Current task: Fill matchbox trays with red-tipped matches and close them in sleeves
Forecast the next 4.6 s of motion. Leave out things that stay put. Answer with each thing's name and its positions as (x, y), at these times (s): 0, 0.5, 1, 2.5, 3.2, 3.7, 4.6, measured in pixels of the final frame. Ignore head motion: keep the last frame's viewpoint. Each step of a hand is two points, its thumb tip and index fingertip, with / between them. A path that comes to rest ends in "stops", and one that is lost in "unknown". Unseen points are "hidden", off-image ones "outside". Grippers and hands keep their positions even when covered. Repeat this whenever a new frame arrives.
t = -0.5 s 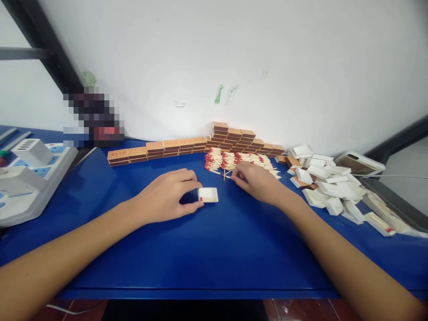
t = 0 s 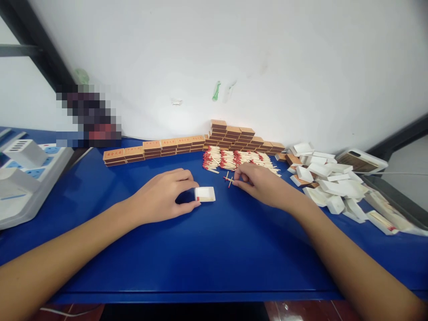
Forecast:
small bunch of red-tipped matches: (229, 180) (230, 181) (233, 182) (232, 185) (230, 182) (217, 189) (207, 198)
right hand: (235, 181)/(236, 183) (238, 181)/(240, 185) (244, 181)/(244, 185) (235, 183)/(238, 187) (235, 181)/(238, 186) (222, 190)/(224, 192) (210, 197)/(212, 198)

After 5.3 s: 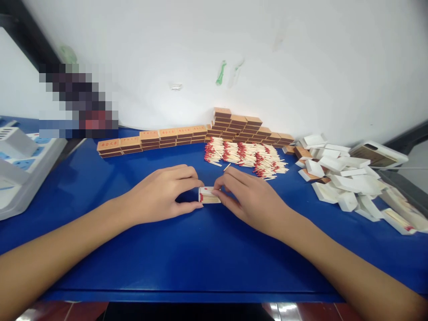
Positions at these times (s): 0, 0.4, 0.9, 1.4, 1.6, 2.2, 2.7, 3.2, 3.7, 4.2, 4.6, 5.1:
red-tipped match: (227, 167) (227, 167) (227, 167) (228, 174) (229, 171) (216, 181) (213, 188) (213, 188) (213, 188) (213, 188) (213, 188) hidden
right hand: (216, 191)/(217, 192) (213, 194)/(215, 196) (235, 170)/(229, 166) (231, 173)/(234, 176) (233, 171)/(234, 174) (221, 181)/(221, 183) (226, 175)/(228, 178) (248, 163)/(247, 163) (250, 162)/(249, 165) (248, 165)/(247, 168) (238, 174)/(240, 177) (220, 191)/(221, 193)

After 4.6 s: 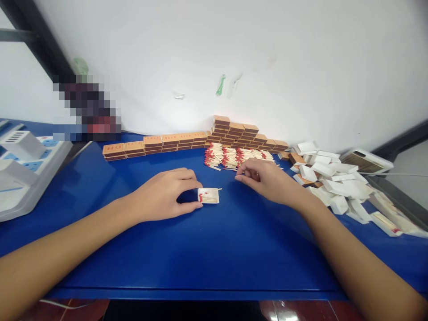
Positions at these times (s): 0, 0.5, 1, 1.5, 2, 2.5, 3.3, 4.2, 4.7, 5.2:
left hand: (200, 202)/(204, 192) (199, 203)/(204, 193) (199, 204)/(204, 193) (200, 203)/(203, 195) (200, 203)/(204, 194) (197, 198)/(207, 189) (202, 200)/(211, 191) (207, 195)/(212, 185) (207, 198)/(210, 190) (206, 202)/(211, 191)
right hand: (236, 178)/(239, 181) (220, 194)/(221, 196) (217, 203)/(219, 206) (216, 191)/(214, 194) (217, 195)/(211, 196) (216, 199)/(209, 200) (210, 201)/(214, 202) (208, 201)/(213, 201) stops

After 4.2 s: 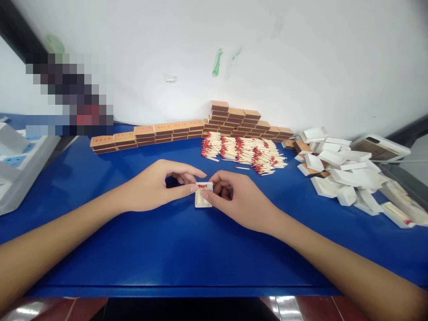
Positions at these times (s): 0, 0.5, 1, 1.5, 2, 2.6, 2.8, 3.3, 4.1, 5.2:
left hand: (201, 188)/(207, 177) (201, 191)/(206, 183) (200, 195)/(206, 184) (201, 195)/(205, 186) stops

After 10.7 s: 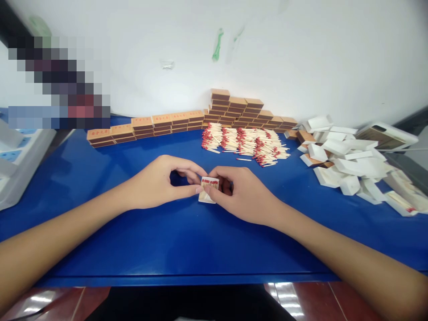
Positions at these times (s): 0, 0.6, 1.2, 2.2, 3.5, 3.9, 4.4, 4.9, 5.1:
red-tipped match: (244, 160) (244, 160) (244, 160) (244, 160) (242, 159) (236, 159) (226, 153) (224, 162) (226, 169)
left hand: (203, 189)/(209, 180) (204, 189)/(209, 180) (203, 189)/(209, 179) (203, 190)/(209, 180) (198, 202)/(201, 185) (198, 195)/(198, 185) (199, 196)/(200, 185) (199, 193)/(198, 182) (199, 192)/(198, 182)
right hand: (206, 187)/(211, 193) (206, 187)/(211, 192) (207, 191)/(209, 193) (208, 188)/(208, 191) (245, 157)/(245, 159) (244, 158)/(243, 163) (233, 152)/(230, 155) (231, 157)/(229, 159) (233, 161)/(228, 162)

